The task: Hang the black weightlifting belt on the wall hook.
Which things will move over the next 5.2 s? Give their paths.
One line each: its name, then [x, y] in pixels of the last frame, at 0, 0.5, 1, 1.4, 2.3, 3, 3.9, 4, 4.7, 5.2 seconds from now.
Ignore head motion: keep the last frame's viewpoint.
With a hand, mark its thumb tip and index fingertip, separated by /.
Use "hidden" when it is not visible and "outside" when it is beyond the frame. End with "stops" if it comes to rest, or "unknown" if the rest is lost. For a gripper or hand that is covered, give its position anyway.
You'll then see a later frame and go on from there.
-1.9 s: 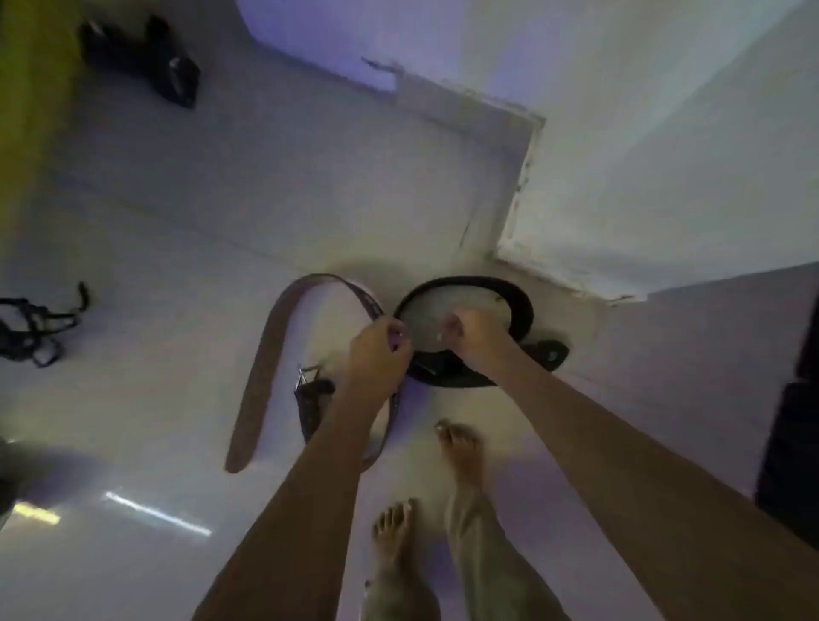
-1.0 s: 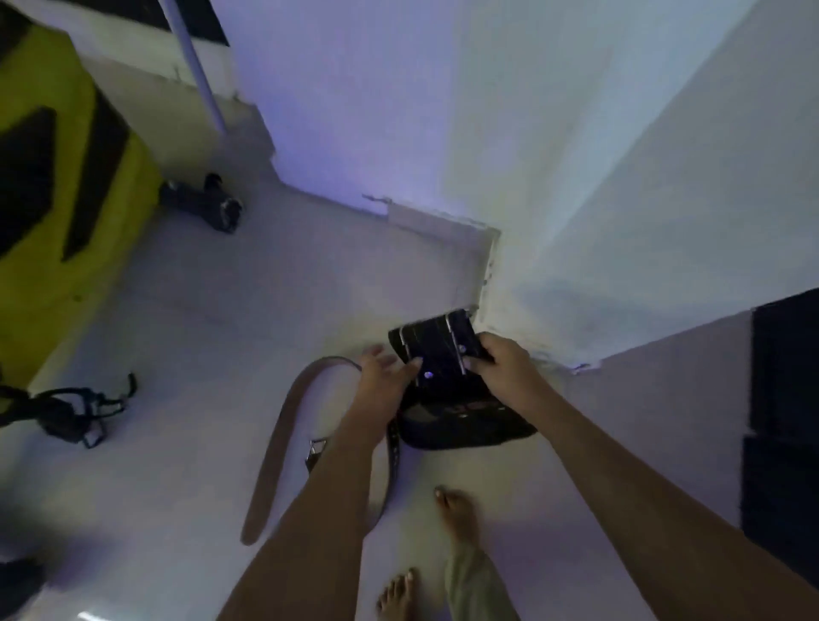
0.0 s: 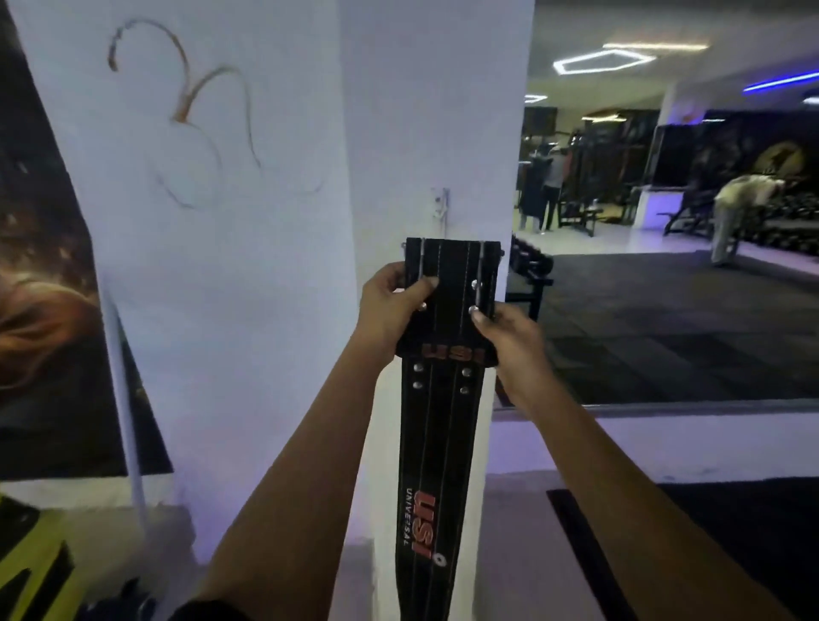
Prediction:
black USI weightlifting belt: [435, 480] [454, 394] [471, 334] [461, 313] [476, 272] [474, 263] [496, 297] [490, 301] [471, 285] [476, 287]
left hand: [434, 276]/[429, 269] [440, 165]/[438, 157] [464, 128]/[456, 117] [466, 125]/[466, 119] [468, 243]/[469, 220] [457, 290]/[459, 272] [517, 29]/[511, 35] [516, 24]/[511, 29] [499, 2]/[490, 4] [492, 14]/[484, 16]
right hand: [468, 314]/[463, 310] [490, 205]/[494, 190] [507, 100]/[524, 82] [506, 43]/[509, 59] outside outside [548, 49]/[544, 37] [533, 151]/[533, 133] [506, 292]/[497, 285] [513, 286]/[509, 265]

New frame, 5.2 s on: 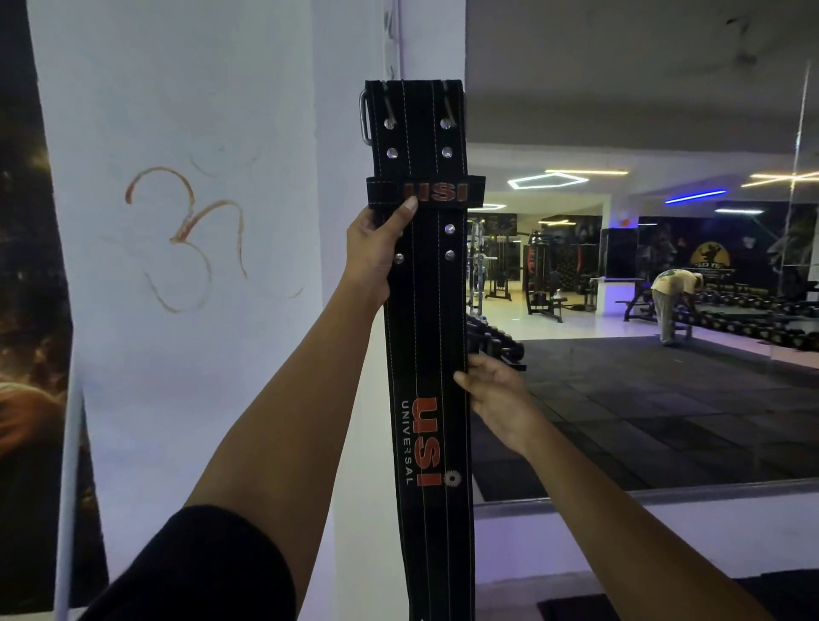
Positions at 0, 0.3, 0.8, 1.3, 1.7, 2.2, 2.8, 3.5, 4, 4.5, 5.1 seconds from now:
black USI weightlifting belt: [429, 384] [422, 389] [426, 397] [425, 408] [415, 411] [424, 426] [423, 431] [404, 346] [401, 308] [405, 330] [384, 594]
left hand: [418, 203]/[413, 203] [414, 205]/[411, 202] [418, 211]/[414, 208] [415, 231]/[413, 222] [411, 250]/[409, 241] [419, 266]/[419, 254] [356, 170]/[377, 181] [354, 127]/[369, 133] [362, 125]/[371, 131] [371, 146]/[373, 153] [361, 263]/[365, 267]
right hand: [455, 385]/[452, 366] [453, 419]/[449, 398] [455, 273]/[457, 275] [432, 177]/[433, 196] [442, 144]/[433, 182] [456, 162]/[444, 172] [436, 181]/[420, 202] [419, 129]/[413, 139] [412, 126]/[409, 137] [408, 157]/[413, 168] [411, 261]/[413, 264]

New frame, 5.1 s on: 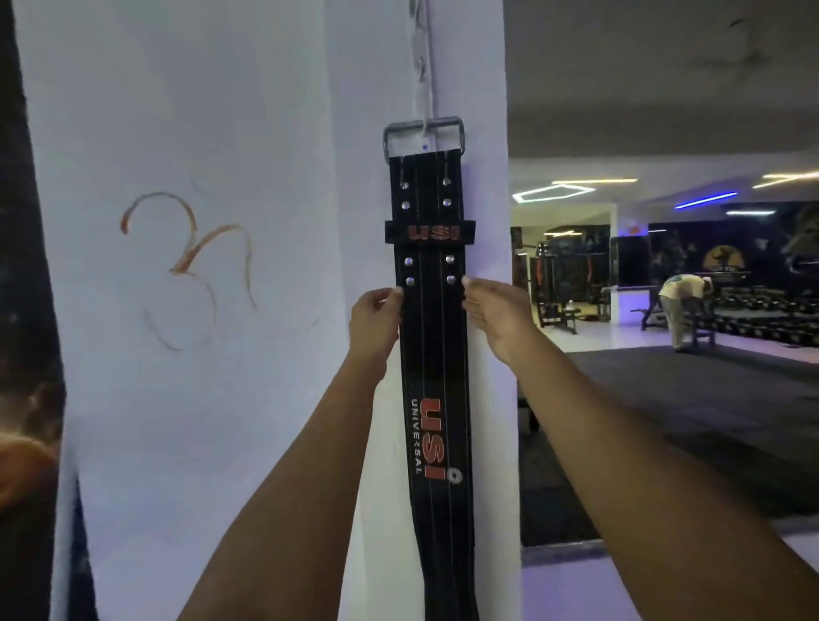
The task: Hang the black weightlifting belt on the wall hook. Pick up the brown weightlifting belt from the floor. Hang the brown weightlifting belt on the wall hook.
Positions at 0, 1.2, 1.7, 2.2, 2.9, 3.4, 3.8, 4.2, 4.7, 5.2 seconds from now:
brown-lined Rishi Fitness weightlifting belt: hidden outside outside outside outside outside outside [468, 491] [455, 416] [467, 397]
left hand: [398, 288]/[400, 293] outside outside outside outside [166, 605]/[181, 584] [349, 408]/[350, 380] [435, 310]/[428, 287] [445, 263]/[447, 251] [461, 323]/[455, 300]
right hand: [459, 284]/[459, 287] outside outside outside outside [201, 601]/[189, 597] [367, 386]/[355, 383] [448, 255]/[445, 250] [454, 201]/[450, 194] [472, 195]/[473, 164]

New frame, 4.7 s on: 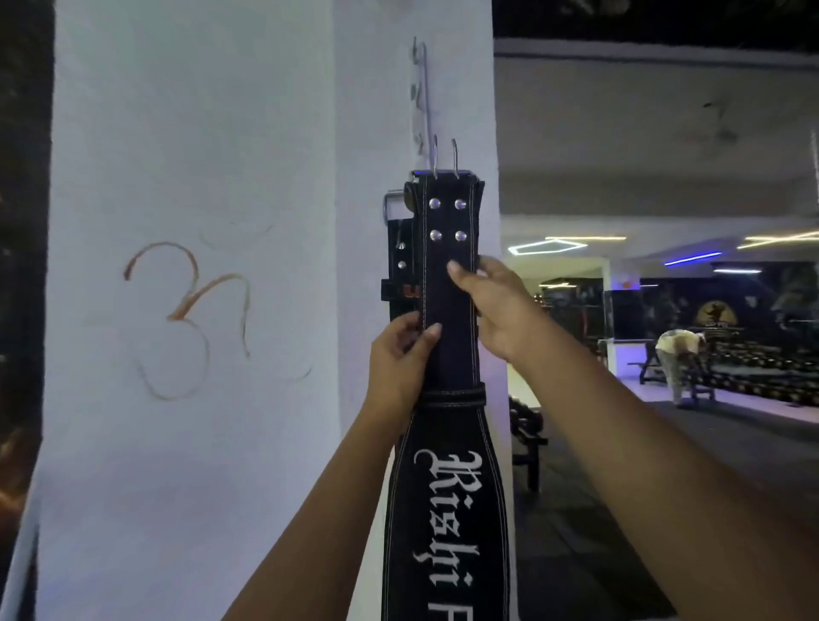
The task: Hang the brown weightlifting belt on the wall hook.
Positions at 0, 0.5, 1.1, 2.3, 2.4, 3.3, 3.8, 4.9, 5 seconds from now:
brown-lined Rishi Fitness weightlifting belt: [448, 480] [460, 461] [460, 453] [482, 447] [475, 457] [480, 474] [483, 460] [460, 539] [470, 550]
left hand: [438, 325]/[440, 313] [454, 385]/[448, 361] [452, 475]/[450, 449] [451, 250]/[466, 256] [470, 231]/[479, 233] [457, 239]/[458, 239] [446, 223]/[448, 222] [425, 264]/[440, 267] [419, 234]/[441, 248]
right hand: [448, 266]/[444, 258] [465, 261]/[466, 233] [471, 246]/[475, 218] [493, 222]/[505, 196] [481, 232]/[484, 210] [500, 418]/[498, 391] [509, 421]/[505, 394] [452, 244]/[450, 245] [449, 256]/[441, 253]

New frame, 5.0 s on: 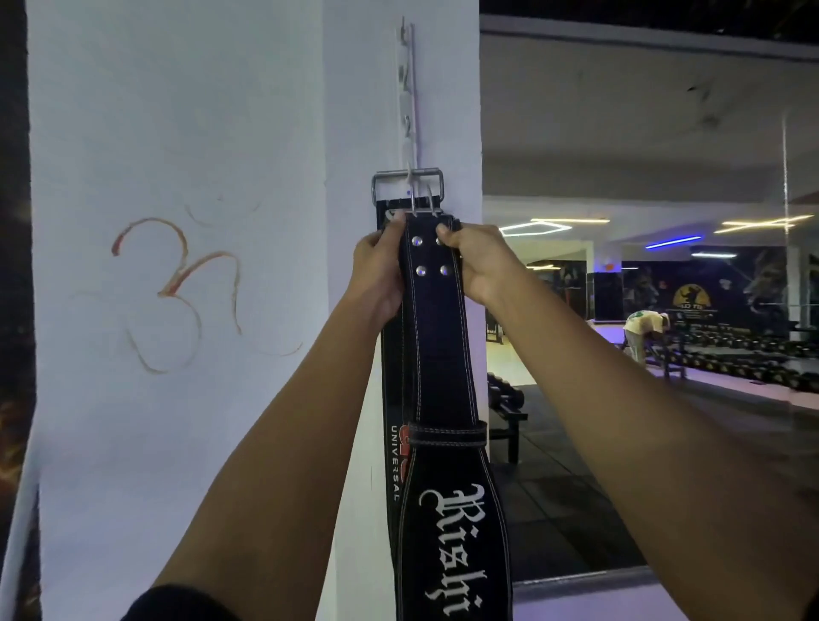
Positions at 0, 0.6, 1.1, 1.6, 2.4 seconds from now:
brown-lined Rishi Fitness weightlifting belt: [448, 493] [443, 468] [416, 345] [418, 319] [417, 403]
left hand: [405, 216]/[425, 229] [397, 203]/[420, 211] [392, 125]/[402, 139] [390, 122]/[390, 136] [409, 275]/[403, 268]
right hand: [433, 237]/[425, 234] [450, 200]/[431, 208] [421, 131]/[432, 146] [421, 130]/[438, 137] [440, 274]/[445, 269]

